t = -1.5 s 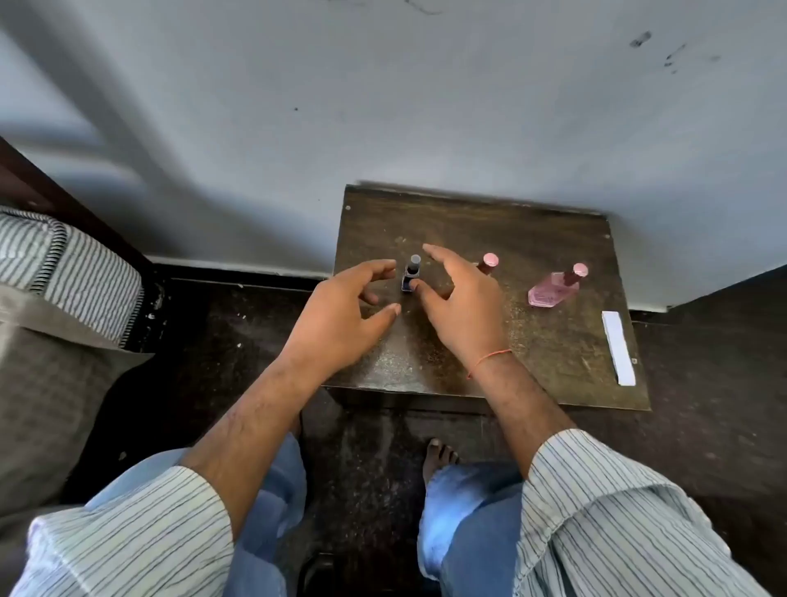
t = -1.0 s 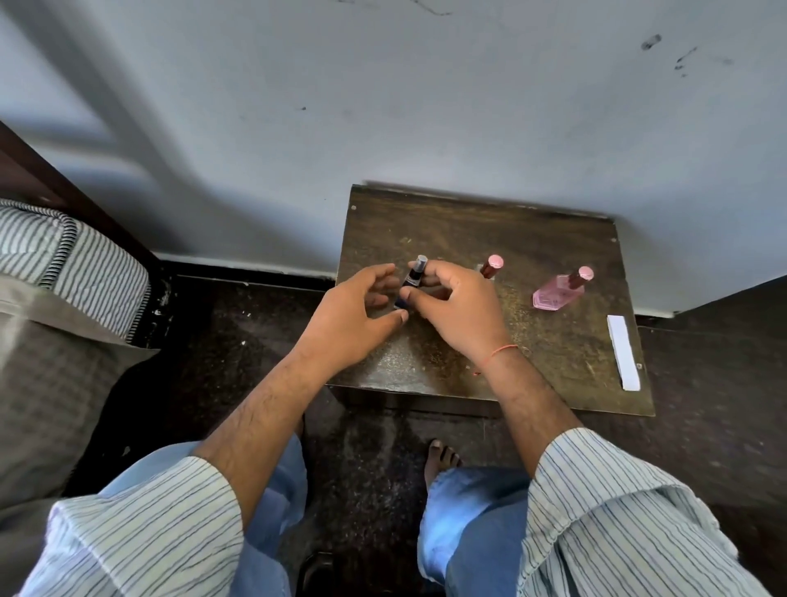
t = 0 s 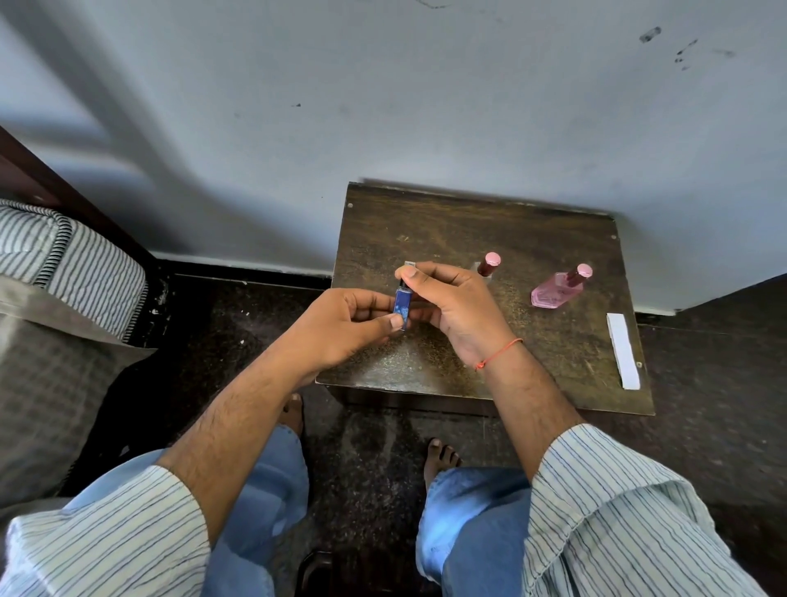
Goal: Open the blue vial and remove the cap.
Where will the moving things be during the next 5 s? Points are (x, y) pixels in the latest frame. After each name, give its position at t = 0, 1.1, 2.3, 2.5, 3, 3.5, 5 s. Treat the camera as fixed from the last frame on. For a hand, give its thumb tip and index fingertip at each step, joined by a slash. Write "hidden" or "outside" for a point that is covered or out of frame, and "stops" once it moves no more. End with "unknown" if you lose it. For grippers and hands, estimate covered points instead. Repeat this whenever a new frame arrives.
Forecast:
small blue spray vial: (402, 300) (380, 301) (386, 299) (388, 311) (363, 272) (351, 272) (410, 333)
small clear cap: (409, 265) (387, 261) (392, 258) (395, 249) (393, 268) hidden (398, 259)
left hand: (398, 322)/(406, 311) (377, 322)/(385, 312) (383, 320)/(389, 310) (384, 338)/(390, 326) (363, 296)/(364, 278) (352, 295)/(351, 272) (404, 354)/(407, 333)
right hand: (405, 276)/(398, 278) (385, 272)/(376, 273) (389, 270)/(382, 270) (400, 257)/(389, 257) (395, 277)/(395, 268) (395, 256)/(390, 254) (416, 342)/(411, 322)

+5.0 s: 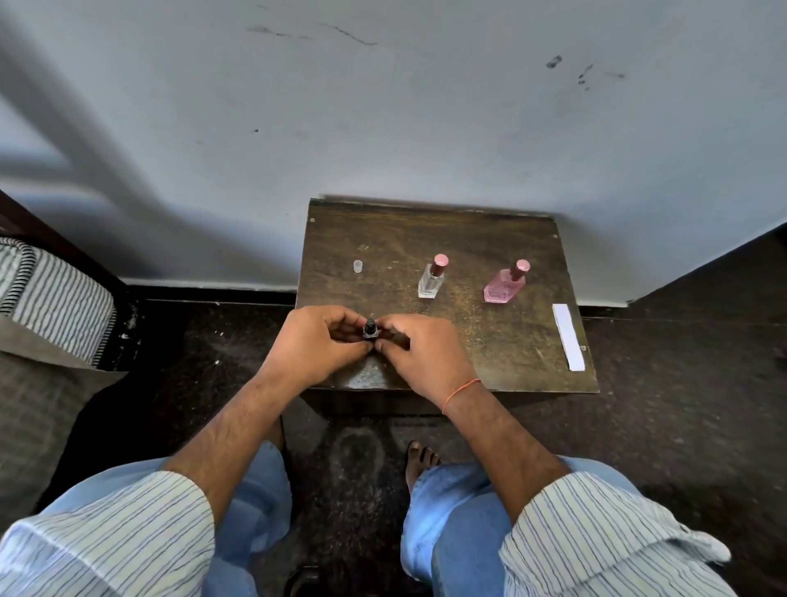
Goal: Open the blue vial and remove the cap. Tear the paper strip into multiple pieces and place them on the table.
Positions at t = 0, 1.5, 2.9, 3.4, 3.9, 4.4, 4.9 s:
stack of white paper strips: (568, 337) (561, 338) (435, 360) (429, 356) (430, 359) (431, 357) (425, 349)
left hand: (368, 353)/(369, 333) (510, 351)/(517, 325) (431, 354)/(451, 367) (428, 351)/(448, 362) (428, 355)/(445, 371) (426, 343)/(452, 358) (421, 336)/(442, 349)
right hand: (378, 341)/(372, 322) (555, 342)/(567, 332) (445, 356)/(446, 314) (442, 348)/(443, 302) (442, 352)/(444, 311) (446, 349)/(452, 326) (450, 337)/(451, 331)

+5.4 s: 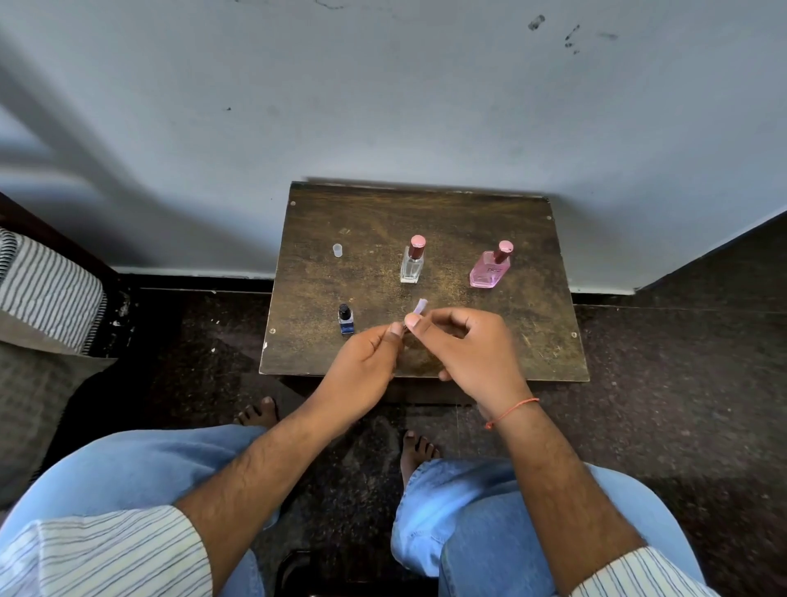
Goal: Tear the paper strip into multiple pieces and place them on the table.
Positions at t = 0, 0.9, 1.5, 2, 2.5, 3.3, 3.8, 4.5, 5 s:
stack of white paper strips: (407, 322) (413, 320) (406, 332) (401, 340) (418, 358) (417, 357) (418, 357) (408, 351) (427, 358)
left hand: (398, 321)/(414, 355) (399, 320)/(409, 352) (398, 321)/(422, 337) (405, 338)/(431, 330) (425, 331)/(450, 342) (421, 329)/(446, 340) (414, 327)/(442, 341) (424, 348)/(406, 302) (415, 324)/(453, 347)
right hand: (413, 315)/(419, 322) (418, 313)/(423, 319) (434, 321)/(430, 326) (435, 316)/(435, 314) (440, 301)/(443, 306) (432, 313)/(439, 308) (431, 319)/(432, 315) (436, 333)/(441, 311) (450, 322)/(448, 312)

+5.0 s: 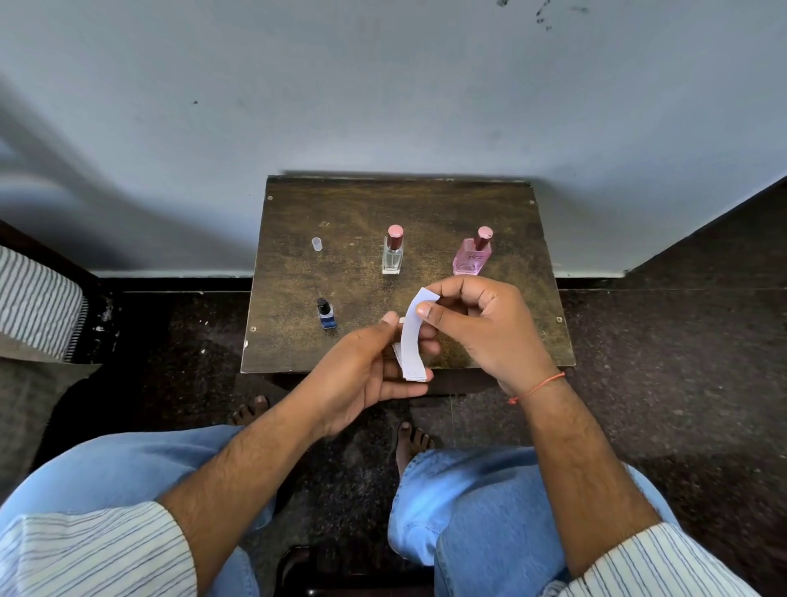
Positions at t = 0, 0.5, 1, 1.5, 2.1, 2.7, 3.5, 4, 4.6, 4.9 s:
stack of white paper strips: (407, 350) (401, 351) (394, 347) (399, 339) (393, 332) (391, 329) (396, 341) (390, 339) (389, 337) (393, 344)
single white paper strip: hidden hidden (413, 320) (431, 313) (422, 308) (413, 303) (420, 333) (430, 344) (440, 345) (438, 328)
left hand: (394, 316)/(434, 337) (399, 321)/(424, 337) (401, 326)/(421, 337) (412, 326)/(427, 330) (406, 323)/(420, 319) (402, 318)/(417, 318) (410, 335)/(423, 336) (393, 337)/(414, 330) (393, 332)/(414, 330) (397, 331)/(411, 311)
right hand: (429, 311)/(426, 302) (423, 310)/(427, 291) (413, 309)/(426, 307) (413, 305)/(425, 297) (414, 306)/(424, 291) (411, 310)/(419, 306) (403, 351)/(405, 326) (417, 359)/(411, 348) (424, 359)/(418, 345) (441, 328)/(432, 319)

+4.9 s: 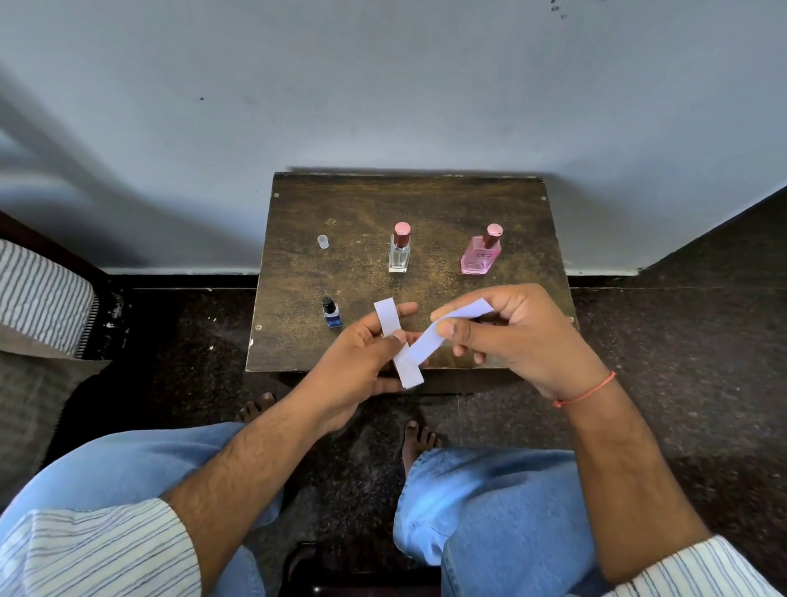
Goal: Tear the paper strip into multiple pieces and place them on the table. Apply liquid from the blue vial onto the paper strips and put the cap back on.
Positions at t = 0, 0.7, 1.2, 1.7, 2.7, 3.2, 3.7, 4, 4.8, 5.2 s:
small blue spray vial: (331, 313) (331, 313) (331, 313) (331, 313) (331, 313) (331, 313) (331, 313) (332, 320) (385, 285) (398, 288)
stack of white paper strips: (398, 343) (408, 353) (400, 331) (469, 354) (536, 303) stops
single white paper strip: (445, 329) (433, 324) (415, 295) (411, 295) (419, 326) (326, 239) (270, 268) (279, 279) (330, 273) (335, 278)
left hand: (403, 331)/(418, 310) (405, 323)/(437, 335) (389, 308)/(424, 306) (395, 311)/(418, 300) (419, 343)/(425, 330) (330, 281)/(329, 245) (275, 310)/(271, 253) (286, 322)/(274, 254) (338, 313)/(323, 241) (341, 317)/(325, 248)
right hand: (447, 328)/(438, 319) (436, 319)/(448, 264) (415, 358)/(422, 362) (491, 379)/(491, 368) (557, 304)/(571, 315) (421, 301)/(420, 295) (337, 333)/(331, 296) (332, 330)/(329, 307) (382, 286)/(360, 277) (399, 269)/(373, 288)

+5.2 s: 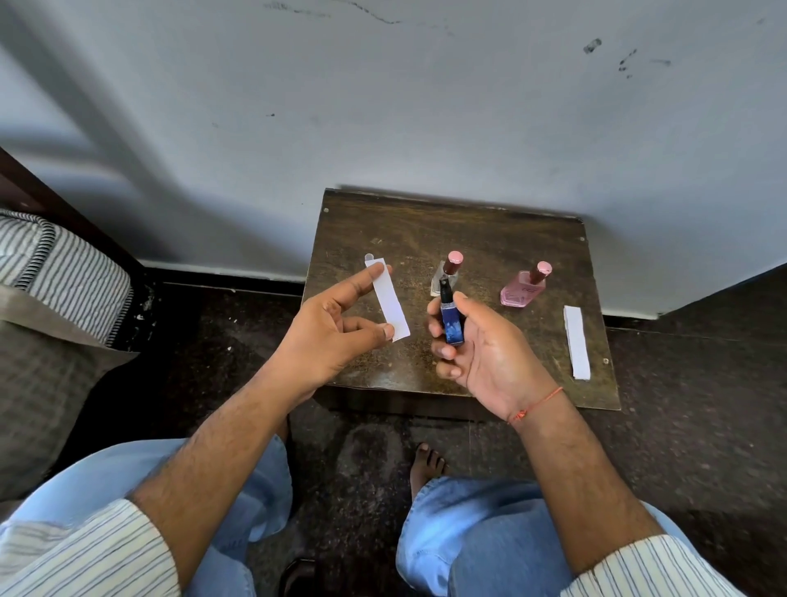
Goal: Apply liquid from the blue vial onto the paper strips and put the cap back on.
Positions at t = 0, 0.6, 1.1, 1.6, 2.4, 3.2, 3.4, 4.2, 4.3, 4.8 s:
small blue spray vial: (450, 315) (455, 322) (441, 332) (442, 336) (441, 333) (448, 332) (453, 329) (465, 319) (472, 308) (477, 310)
left hand: (392, 338)/(382, 269) (390, 340)/(382, 272) (393, 337)/(383, 269) (401, 341)/(391, 263) (409, 346)/(396, 265) (409, 347)/(397, 267) (409, 347)/(396, 267) (408, 347)/(396, 267) stops
right hand: (453, 297)/(426, 313) (464, 279)/(438, 322) (433, 290)/(438, 348) (414, 317)/(440, 358) (418, 319)/(447, 354) (424, 316)/(450, 353) (427, 310)/(449, 350) (439, 308)/(448, 324) (459, 309)/(465, 312) (467, 318)/(475, 309)

